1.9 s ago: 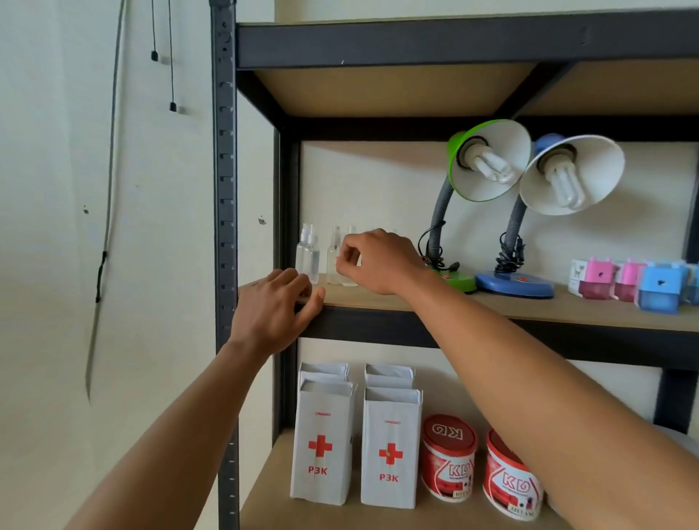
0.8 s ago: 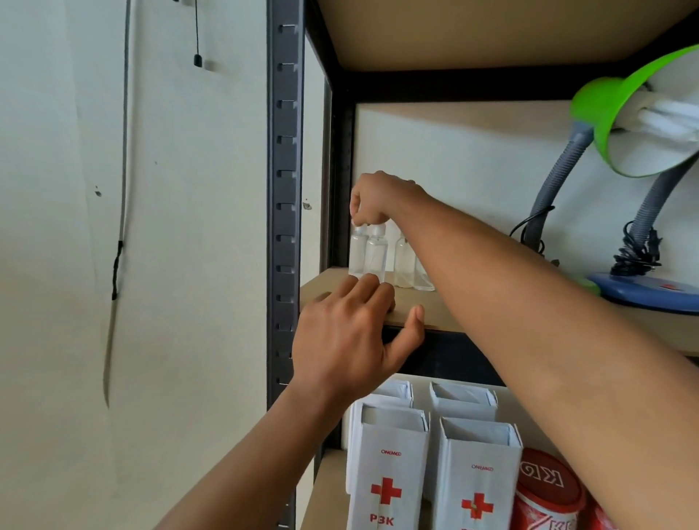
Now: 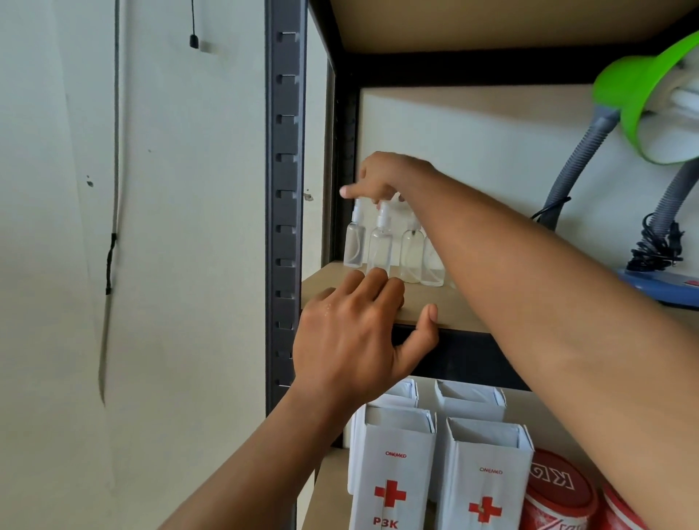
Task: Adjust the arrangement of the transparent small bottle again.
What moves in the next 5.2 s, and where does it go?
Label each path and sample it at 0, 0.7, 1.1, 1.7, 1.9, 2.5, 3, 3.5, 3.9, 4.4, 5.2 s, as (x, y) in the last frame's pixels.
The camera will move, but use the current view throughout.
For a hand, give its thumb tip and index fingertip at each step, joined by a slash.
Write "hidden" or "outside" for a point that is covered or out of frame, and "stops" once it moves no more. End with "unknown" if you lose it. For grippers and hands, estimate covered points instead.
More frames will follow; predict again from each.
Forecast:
clear spray bottle: (412, 250) (412, 250) (412, 250) (411, 251) (405, 248) (393, 244) stops
clear spray bottle: (433, 262) (433, 262) (433, 262) (433, 262) (433, 262) (433, 262) (433, 262) (436, 254) (415, 246) stops
left hand: (427, 300)/(387, 315) (425, 297)/(386, 314) (426, 298)/(386, 316) (428, 298)/(389, 315) (428, 297)/(389, 314) (426, 299)/(387, 314) (426, 299)/(387, 316) (429, 298)/(390, 315) (426, 298)/(388, 315) (426, 299)/(389, 317) (511, 301)/(458, 307)
right hand: (338, 193)/(365, 190) (376, 235)/(384, 207) (372, 232)/(379, 207) (407, 248)/(412, 217) (402, 246)/(406, 216) (393, 240)/(402, 208) (383, 235)/(408, 203) (429, 257)/(434, 227) (413, 251)/(415, 221) (405, 248)/(413, 209) (446, 257)/(456, 216)

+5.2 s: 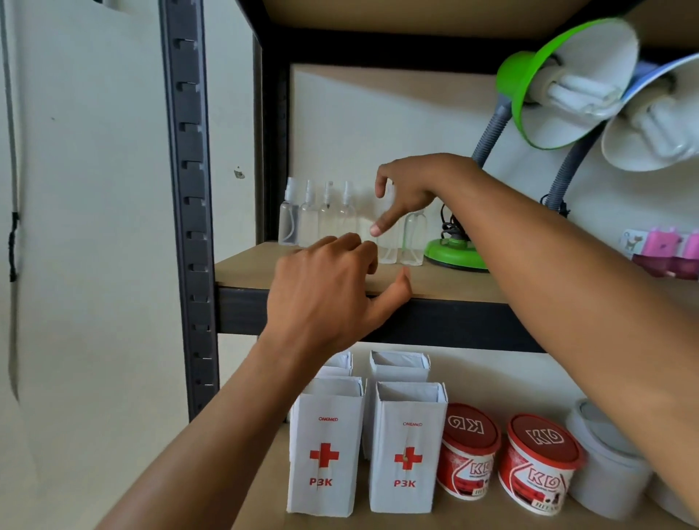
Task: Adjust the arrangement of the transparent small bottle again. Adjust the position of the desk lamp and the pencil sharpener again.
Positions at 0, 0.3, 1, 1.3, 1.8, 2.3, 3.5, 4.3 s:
clear spray bottle: (388, 235) (384, 230) (365, 222) stops
clear spray bottle: (413, 236) (413, 236) (413, 236) (413, 236) (413, 236) (395, 224) (394, 215) (394, 215)
green desk lamp: (484, 148) (484, 148) (484, 148) (484, 148) (484, 148) (484, 148) (484, 148) (479, 166)
left hand: (408, 266)/(369, 275) (416, 265)/(374, 284) (416, 265)/(373, 287) (414, 264)/(374, 285) (416, 264)/(376, 285) (414, 263)/(374, 286) (491, 278)/(463, 261) (497, 265)/(503, 249)
right hand: (369, 233)/(382, 195) (378, 235)/(379, 204) (359, 227)/(363, 197) (358, 227)/(363, 190) (370, 215)/(391, 184) (387, 235)/(391, 200) (491, 260)/(493, 259) (589, 279)/(563, 287)

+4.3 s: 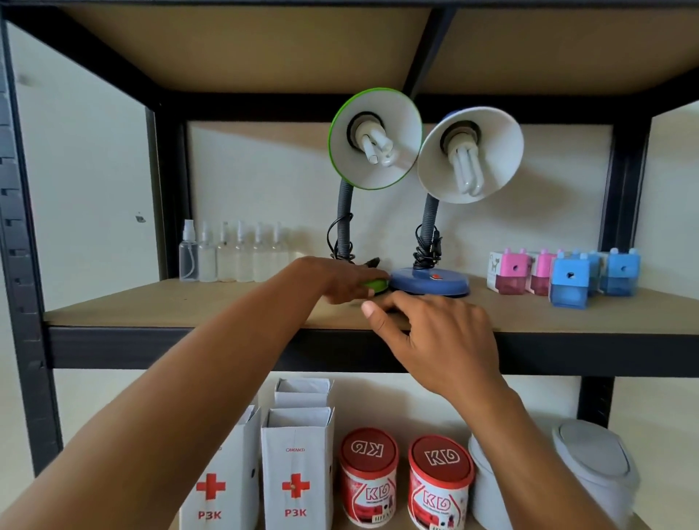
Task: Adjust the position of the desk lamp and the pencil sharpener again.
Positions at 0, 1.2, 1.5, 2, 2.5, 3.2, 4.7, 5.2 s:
green desk lamp: (345, 204) (327, 209) stops
blue desk lamp: (429, 214) (429, 214) (429, 214) (433, 214) (420, 217) (404, 216) stops
pink pencil sharpener: (510, 272) (510, 272) (510, 272) (510, 272) (510, 272) (510, 272) (470, 267) (468, 267)
left hand: (370, 292)/(384, 276) (334, 288)/(354, 266) (337, 288)/(357, 265) (444, 291)/(448, 266) (440, 290)/(443, 273) (421, 286)/(423, 267) (465, 308)/(443, 342) (466, 306)/(448, 342)
right hand: (371, 305)/(388, 312) (371, 304)/(388, 310) (371, 305)/(385, 307) (468, 302)/(473, 311) (473, 308)/(477, 319) (474, 308)/(478, 320) (480, 274)/(461, 242) (481, 275)/(461, 245)

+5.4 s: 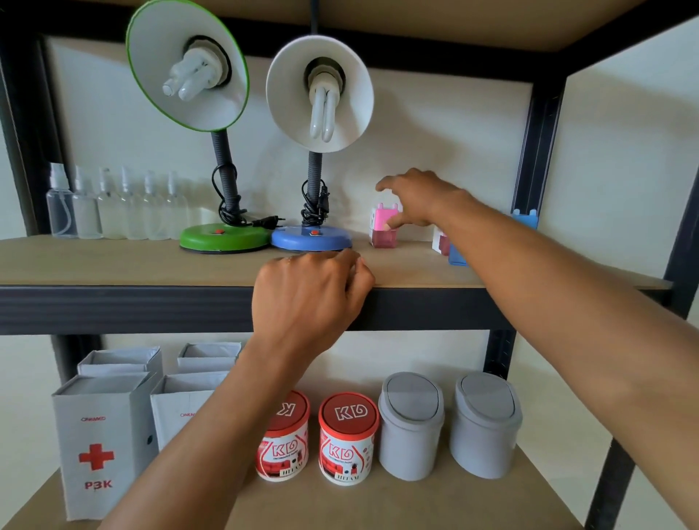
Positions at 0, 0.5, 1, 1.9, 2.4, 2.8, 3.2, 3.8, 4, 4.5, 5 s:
blue pencil sharpener: (457, 257) (472, 240) (448, 235) (416, 229) (409, 226) stops
pink pencil sharpener: (441, 242) (441, 242) (441, 242) (441, 242) (441, 242) (444, 230) (432, 227) stops
blue pencil sharpener: (491, 235) (491, 235) (491, 235) (491, 235) (491, 235) (491, 235) (491, 235) (491, 235) (495, 234) (459, 228) (455, 228)
left hand: (351, 262)/(329, 288) (448, 266)/(424, 283) (448, 264)/(421, 282) (448, 264)/(421, 285) (448, 263)/(421, 284) (448, 264)/(421, 285) (448, 263)/(421, 284) (452, 264)/(424, 283) (478, 264)/(441, 284) (493, 262)/(455, 286) (492, 262)/(454, 286)
right hand: (385, 227)/(380, 188) (463, 250)/(458, 215) (447, 231)/(438, 212) (420, 231)/(410, 201) (413, 229)/(406, 207) (435, 229)/(445, 202) (433, 233)/(427, 210) (460, 218)/(462, 193) (488, 239)/(484, 213) (458, 234)/(454, 212) (453, 233)/(448, 207)

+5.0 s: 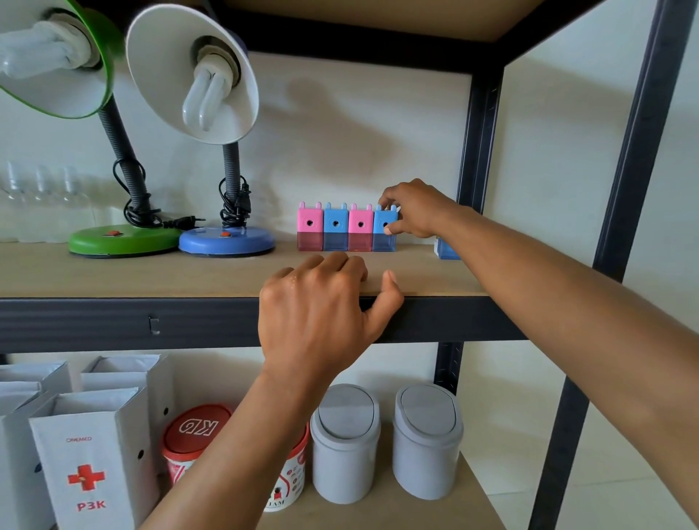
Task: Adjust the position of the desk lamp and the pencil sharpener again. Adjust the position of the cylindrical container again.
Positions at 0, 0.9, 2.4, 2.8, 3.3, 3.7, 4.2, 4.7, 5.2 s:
blue pencil sharpener: (446, 249) (426, 229) (407, 236) stops
gray swing-lid mini bin: (427, 440) (427, 440) (427, 440) (430, 436) (420, 419) (419, 410) stops
gray swing-lid mini bin: (345, 443) (345, 443) (345, 443) (345, 443) (345, 443) (345, 443) (353, 438) (352, 419) (353, 413)
left hand: (382, 266)/(349, 293) (450, 270)/(408, 295) (421, 453)/(399, 400) (457, 441)/(390, 394) (435, 430)/(393, 384) (433, 422)/(397, 372) (365, 449)/(327, 378) (362, 435)/(334, 377) (363, 430)/(337, 364)
right hand: (385, 234)/(382, 207) (421, 237)/(415, 207) (422, 508)/(424, 504) outside outside outside outside/(398, 516) outside/(379, 515) outside/(379, 514)

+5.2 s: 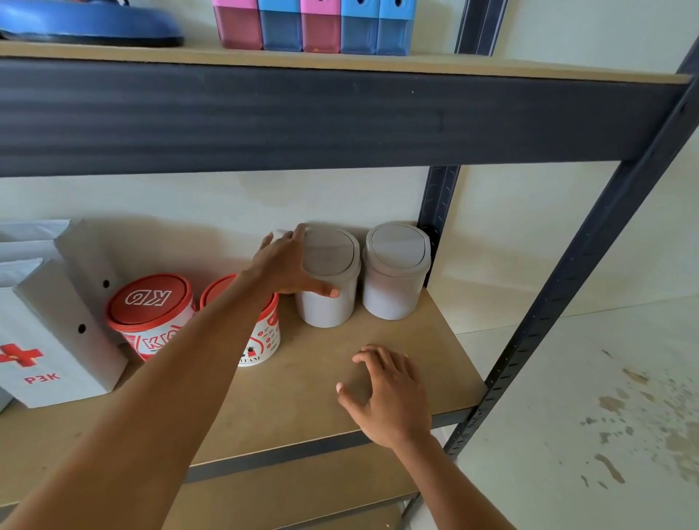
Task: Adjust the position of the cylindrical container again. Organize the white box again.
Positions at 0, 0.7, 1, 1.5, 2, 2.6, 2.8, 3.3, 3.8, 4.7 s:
red and white KD tub: (251, 325) (237, 323) (244, 307) (255, 294) stops
red and white KD tub: (152, 313) (152, 313) (152, 313) (152, 313) (152, 313) (167, 316) (175, 308) (183, 303) (185, 303) (158, 304)
left hand: (338, 292)/(306, 226) (251, 346)/(248, 269) (260, 332)/(249, 259) (265, 321)/(256, 250) (249, 331)/(244, 245) (154, 351)/(186, 266) (161, 343)/(198, 261) (170, 335)/(208, 256) (175, 332)/(211, 255) (107, 443)/(98, 425)
right hand: (340, 383)/(355, 362) (287, 402)/(305, 372) (287, 402)/(306, 373) (286, 404)/(306, 373) (284, 404)/(304, 373) (211, 423)/(239, 386) (211, 424)/(239, 387) (211, 424)/(238, 387) (212, 424)/(239, 387) (125, 344)/(139, 323)

